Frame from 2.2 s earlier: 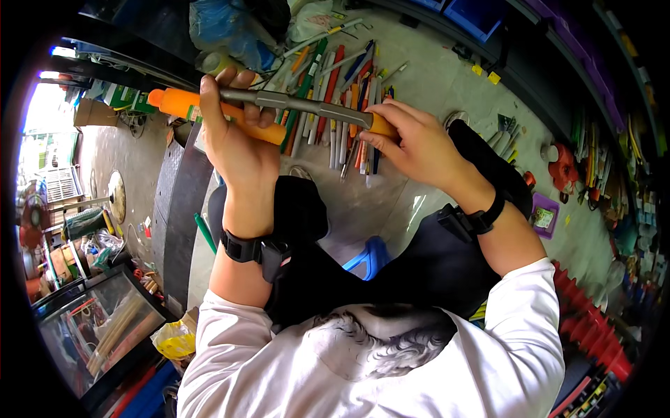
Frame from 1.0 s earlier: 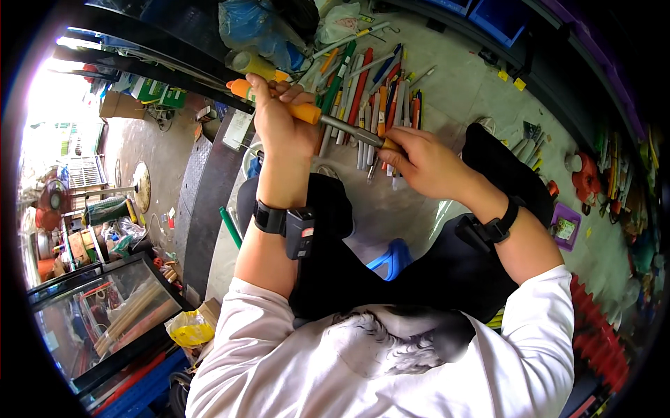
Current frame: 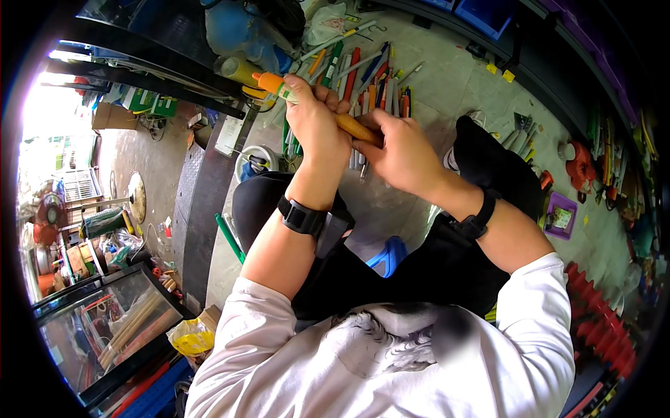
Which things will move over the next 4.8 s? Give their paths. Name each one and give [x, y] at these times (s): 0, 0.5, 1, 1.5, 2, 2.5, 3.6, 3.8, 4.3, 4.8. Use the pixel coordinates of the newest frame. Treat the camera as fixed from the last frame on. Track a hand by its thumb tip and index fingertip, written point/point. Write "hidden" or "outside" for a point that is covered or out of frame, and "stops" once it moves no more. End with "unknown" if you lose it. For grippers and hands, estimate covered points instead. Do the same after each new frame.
orange tube cap with label: [299, 98] [300, 99] [303, 99] [282, 97] [276, 107] [270, 110] [277, 100] [356, 97] [587, 257] [504, 307]
orange tube body: [375, 138] [374, 129] [394, 151] [376, 154] [364, 129] [358, 137] [353, 151] [418, 191] [554, 278] [478, 308]
left hand: [288, 74]/[309, 94] [287, 77]/[312, 86] [287, 71]/[313, 90] [250, 70]/[276, 87] [247, 78]/[268, 93] [241, 78]/[261, 102] [252, 71]/[277, 96] [323, 96]/[358, 66] [392, 78]/[386, 67] [387, 74]/[380, 74]
right hand: [360, 144]/[370, 133] [365, 137]/[369, 123] [353, 126]/[358, 117] [362, 130]/[359, 162] [356, 134]/[373, 126] [342, 145]/[359, 136] [334, 148]/[342, 148] [377, 143]/[365, 145] [577, 262]/[573, 257] [497, 304]/[492, 305]

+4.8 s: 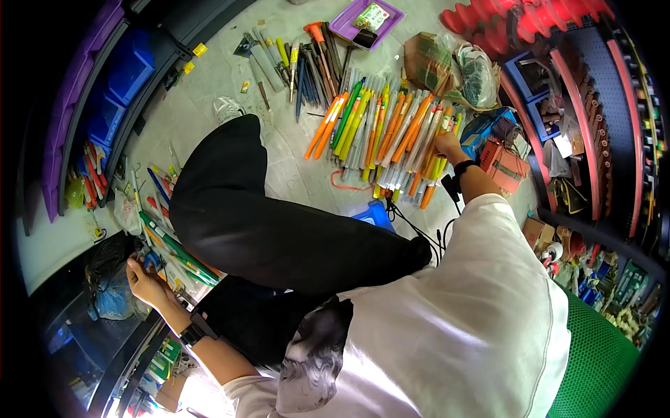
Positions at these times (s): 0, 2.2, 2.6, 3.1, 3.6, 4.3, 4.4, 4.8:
clear tube cap with gold label: hidden hidden hidden hidden [137, 246] [109, 253] [112, 250] [106, 290]
clear drill bit tube body: hidden hidden hidden hidden [121, 279] [170, 299] [176, 299] [183, 300]
left hand: [128, 259]/[133, 253] [128, 310]/[131, 305] [129, 307]/[134, 303] [128, 305]/[129, 302] [138, 300]/[119, 304] [153, 273]/[155, 279] [157, 271]/[158, 276] [172, 285]/[181, 286]
right hand: [436, 136]/[436, 141] [216, 220]/[220, 217] [233, 220]/[237, 215] [194, 205]/[203, 209] [141, 250]/[144, 237] [105, 271]/[108, 266] [104, 271]/[110, 269] [102, 295]/[118, 290]

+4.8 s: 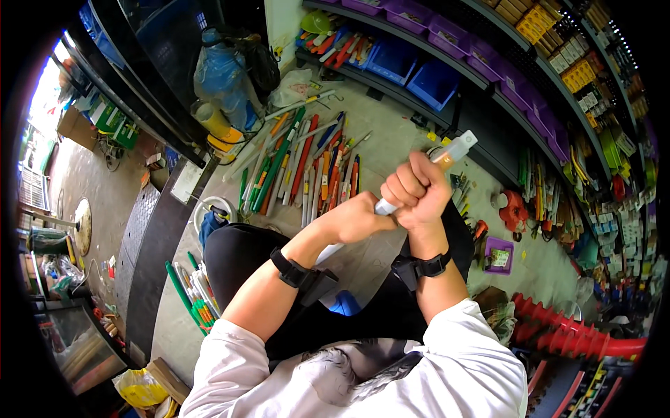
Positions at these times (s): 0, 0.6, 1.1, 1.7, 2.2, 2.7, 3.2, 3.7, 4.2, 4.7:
clear tube cap with gold label: [431, 167] [444, 194] [461, 191] [499, 202] [453, 279] [451, 273] [518, 195] [504, 175] [449, 172] [421, 181]
clear drill bit tube body: [354, 230] [350, 239] [367, 224] [352, 218] [360, 219] [359, 218] [359, 209] [356, 217] [365, 221] [359, 227]
steel drill bit: hidden hidden hidden [392, 196] [386, 246] [383, 243] [410, 186] [417, 202] hidden hidden
left hand: [387, 225]/[374, 229] [392, 243]/[369, 245] [389, 238]/[369, 236] [385, 211]/[362, 229] [389, 211]/[362, 222] [389, 212]/[360, 223] [381, 209]/[379, 206] [382, 215]/[381, 209] [390, 223]/[379, 225] [377, 227]/[366, 223]
right hand: [424, 157]/[426, 183] [450, 184]/[444, 200] [483, 181]/[467, 201] [494, 187]/[479, 186] [392, 269]/[391, 247] [374, 271]/[397, 243] [561, 190]/[526, 184] [539, 162]/[502, 175] [442, 169]/[438, 187] [408, 183]/[409, 198]

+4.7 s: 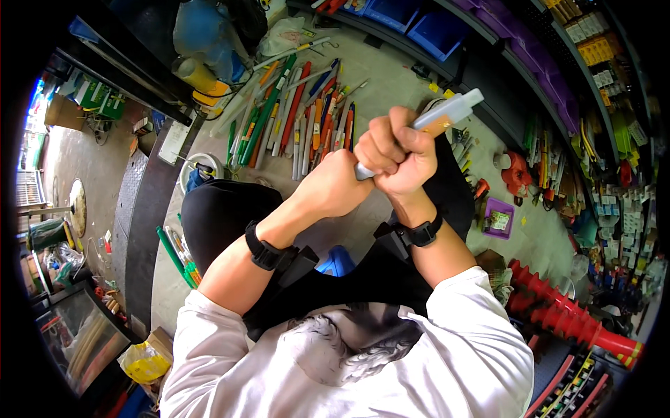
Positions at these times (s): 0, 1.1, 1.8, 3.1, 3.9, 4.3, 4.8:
clear tube cap with gold label: [424, 127] outside [162, 220] hidden hidden hidden hidden
clear drill bit tube body: [351, 180] [299, 137] [182, 264] hidden hidden hidden hidden
left hand: [371, 181]/[359, 176] [272, 80]/[312, 85] [192, 274]/[186, 270] [137, 321]/[140, 314] [260, 48]/[271, 59] [283, 84]/[286, 86] [307, 78]/[307, 86]
right hand: [408, 128]/[408, 147] [383, 170]/[354, 187] [340, 198]/[337, 185] [287, 267]/[284, 243] [306, 57]/[305, 69] [333, 147]/[339, 154] [329, 151]/[338, 153]

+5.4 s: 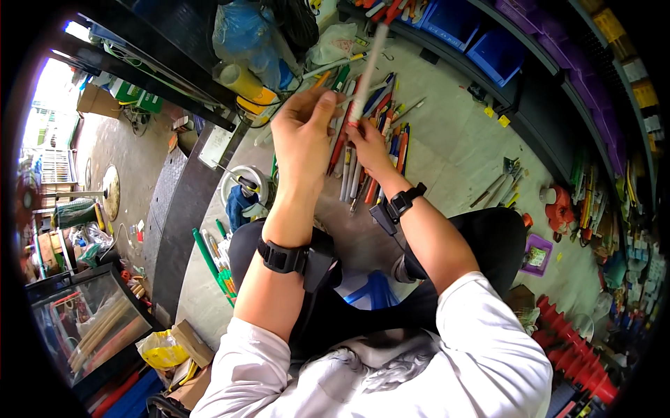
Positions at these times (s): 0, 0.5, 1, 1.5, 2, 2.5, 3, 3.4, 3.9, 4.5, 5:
long frosted tube sleeve: [372, 63] [307, 56] [356, 65] [393, 84] [308, 131] [224, 149] [213, 148] [295, 114] [273, 110] [333, 107] [386, 144]
short frosted tube cap with red label: [355, 117] [335, 139] [373, 158] [424, 193] [375, 188] [384, 206] [409, 171] [392, 173] [397, 152] [457, 125] [477, 190]
copper-coloured chisel: hidden hidden hidden hidden hidden [310, 174] [337, 133] [345, 105] [313, 92] [388, 99] [427, 163]
left hand: [328, 92]/[329, 92] [298, 65]/[326, 64] [351, 78]/[367, 86] [378, 93]/[407, 102] [281, 99]/[313, 111] [171, 134]/[196, 136] [173, 128]/[191, 129] [330, 98]/[345, 81] [289, 76]/[302, 71] [383, 128]/[375, 111] [413, 157]/[417, 137]
right hand: [349, 127]/[347, 125] [340, 157]/[330, 155] [378, 179]/[367, 187] [427, 158]/[410, 206] [365, 186]/[379, 195] [357, 205]/[372, 212] [392, 167]/[384, 170] [385, 152]/[370, 168] [383, 143]/[376, 150] [416, 124]/[419, 92] [423, 173]/[437, 151]

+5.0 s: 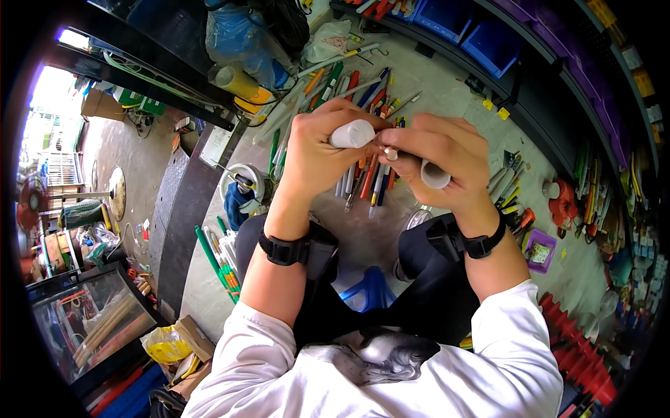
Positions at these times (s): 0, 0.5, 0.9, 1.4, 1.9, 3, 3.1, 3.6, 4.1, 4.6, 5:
long frosted tube sleeve: [351, 134] [366, 115] [279, 119] [295, 122] [279, 118] [275, 103] [275, 103] [282, 109] [277, 114] [310, 133] [248, 117]
short frosted tube cap with red label: [435, 172] [416, 133] [520, 155] [450, 152] [416, 144] [409, 127] [411, 124] [390, 146] [398, 147] [367, 134] [362, 126]
copper-coloured chisel: [387, 148] [402, 125] [415, 106] [390, 125] [408, 130] [402, 110] [402, 108] [396, 145] [339, 125] [344, 124] [301, 119]
left hand: [379, 145]/[381, 125] [376, 137]/[371, 116] [244, 103]/[263, 104] [274, 92]/[283, 107] [256, 97]/[269, 105] [273, 81]/[308, 82] [273, 81]/[308, 82] [286, 88]/[311, 91] [279, 98]/[297, 93] [320, 113]/[344, 104] [257, 102]/[280, 93]
right hand: [378, 158]/[385, 133] [377, 129]/[396, 116] [524, 127]/[493, 109] [406, 133]/[416, 105] [369, 139]/[367, 118] [364, 117]/[361, 103] [365, 115]/[364, 100] [349, 135]/[339, 123] [348, 144]/[350, 122] [333, 129]/[338, 124] [354, 136]/[352, 106]

